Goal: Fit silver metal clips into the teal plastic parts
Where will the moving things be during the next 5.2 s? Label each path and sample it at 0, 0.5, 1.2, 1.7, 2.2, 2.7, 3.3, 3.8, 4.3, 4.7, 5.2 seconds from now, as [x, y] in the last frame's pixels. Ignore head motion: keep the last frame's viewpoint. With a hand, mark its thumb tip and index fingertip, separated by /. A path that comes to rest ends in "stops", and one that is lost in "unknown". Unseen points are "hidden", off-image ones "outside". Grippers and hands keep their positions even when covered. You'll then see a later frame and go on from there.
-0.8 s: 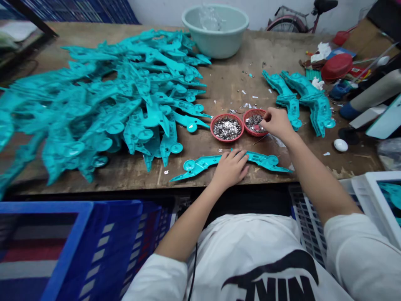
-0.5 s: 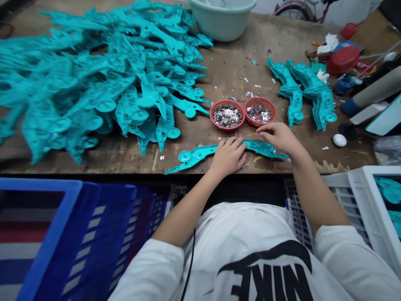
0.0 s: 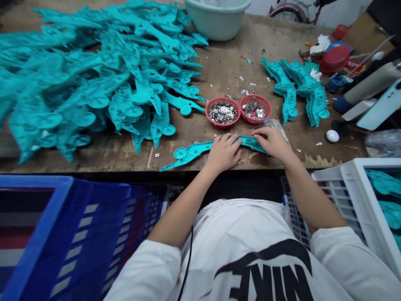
left hand: [238, 150]/[242, 142] [238, 150]/[240, 141] [238, 150]/[242, 142] [239, 150]/[241, 143] [217, 119]/[218, 122] [220, 109]/[223, 110] [212, 112]/[217, 114] [218, 121]/[222, 123] [217, 118]/[223, 119] [220, 120]/[224, 120] [221, 115]/[225, 118]
right hand: [253, 136]/[247, 136] [256, 140]/[250, 136] [253, 138]/[246, 141] [251, 142]/[247, 144] [246, 150]/[241, 145] [240, 115]/[234, 112] [240, 111]/[236, 110] [236, 120]/[231, 119] stops

